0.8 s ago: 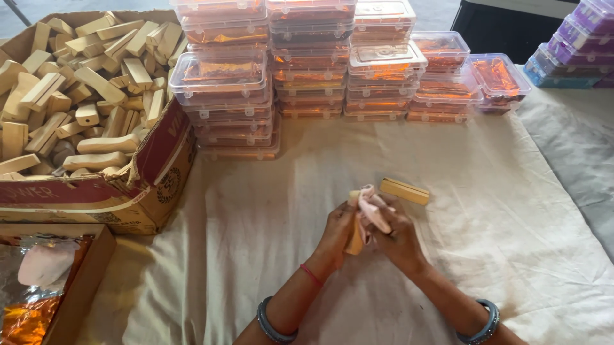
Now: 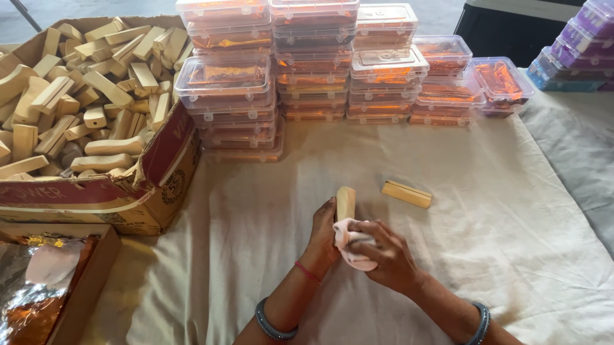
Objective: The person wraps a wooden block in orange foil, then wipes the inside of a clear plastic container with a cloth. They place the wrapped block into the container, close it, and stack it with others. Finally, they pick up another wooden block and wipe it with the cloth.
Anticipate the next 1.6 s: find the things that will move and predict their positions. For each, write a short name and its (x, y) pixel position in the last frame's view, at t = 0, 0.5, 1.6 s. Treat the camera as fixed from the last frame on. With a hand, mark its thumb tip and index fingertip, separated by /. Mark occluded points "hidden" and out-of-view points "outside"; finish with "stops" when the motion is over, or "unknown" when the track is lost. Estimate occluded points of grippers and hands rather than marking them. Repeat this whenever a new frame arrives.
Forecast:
light wooden block: (345, 215) (361, 233) (339, 209)
pale pink cloth: (353, 243) (385, 211) (363, 226)
left hand: (330, 196)/(346, 199) (366, 209)/(378, 217) (328, 190)/(341, 198)
right hand: (353, 254)/(347, 245) (380, 221)/(379, 204) (353, 243)/(354, 219)

